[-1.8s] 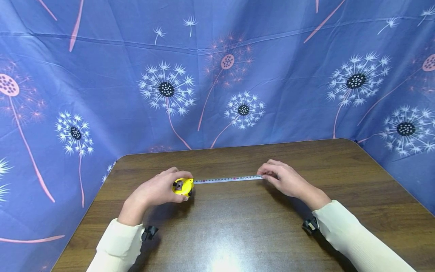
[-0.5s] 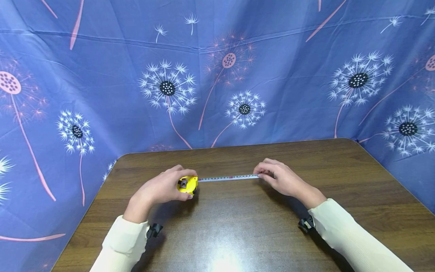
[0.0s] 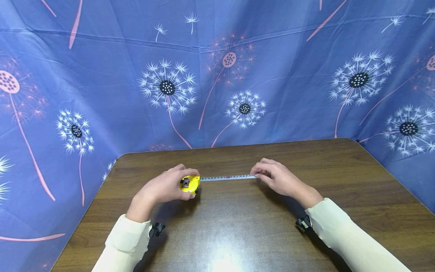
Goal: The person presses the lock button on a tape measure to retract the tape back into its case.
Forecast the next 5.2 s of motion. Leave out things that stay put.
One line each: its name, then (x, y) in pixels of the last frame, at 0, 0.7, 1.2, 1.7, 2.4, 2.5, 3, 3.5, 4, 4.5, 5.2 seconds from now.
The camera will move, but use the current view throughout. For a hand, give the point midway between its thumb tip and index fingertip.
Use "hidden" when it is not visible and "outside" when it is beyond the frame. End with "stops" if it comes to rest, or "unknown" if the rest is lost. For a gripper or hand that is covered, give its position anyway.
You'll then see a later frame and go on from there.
yellow tape measure: (190, 184) (193, 183) (195, 183) (197, 183) (200, 183) (200, 182) (203, 182) (205, 183) (205, 182) (207, 182) (209, 183)
left hand: (199, 188) (202, 188) (204, 187) (207, 187) (210, 187) (210, 187) (212, 187) (215, 188) (215, 187) (217, 187) (219, 187)
right hand: (258, 177) (256, 176) (255, 175) (253, 176) (250, 177) (250, 177) (249, 178) (247, 178) stops

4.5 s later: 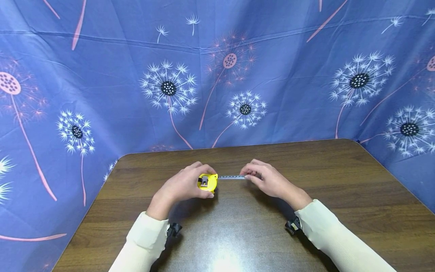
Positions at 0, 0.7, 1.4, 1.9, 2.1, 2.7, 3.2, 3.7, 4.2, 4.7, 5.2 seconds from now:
yellow tape measure: (208, 182) (210, 183) (212, 183) (214, 183) (215, 184) stops
left hand: (217, 187) (219, 188) (223, 188) (224, 188) (226, 188) stops
right hand: (247, 178) (246, 177) (242, 178) (241, 179) (240, 179) stops

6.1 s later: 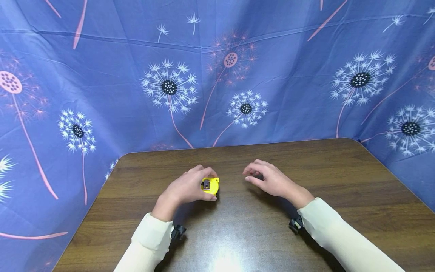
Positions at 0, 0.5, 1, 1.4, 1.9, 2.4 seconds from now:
yellow tape measure: (210, 186) (196, 186) (180, 189) (169, 192) (160, 196) (157, 198)
left hand: (220, 191) (206, 191) (187, 193) (176, 197) (168, 201) (165, 203)
right hand: (250, 178) (269, 180) (289, 177) (301, 178) (313, 181) (319, 183)

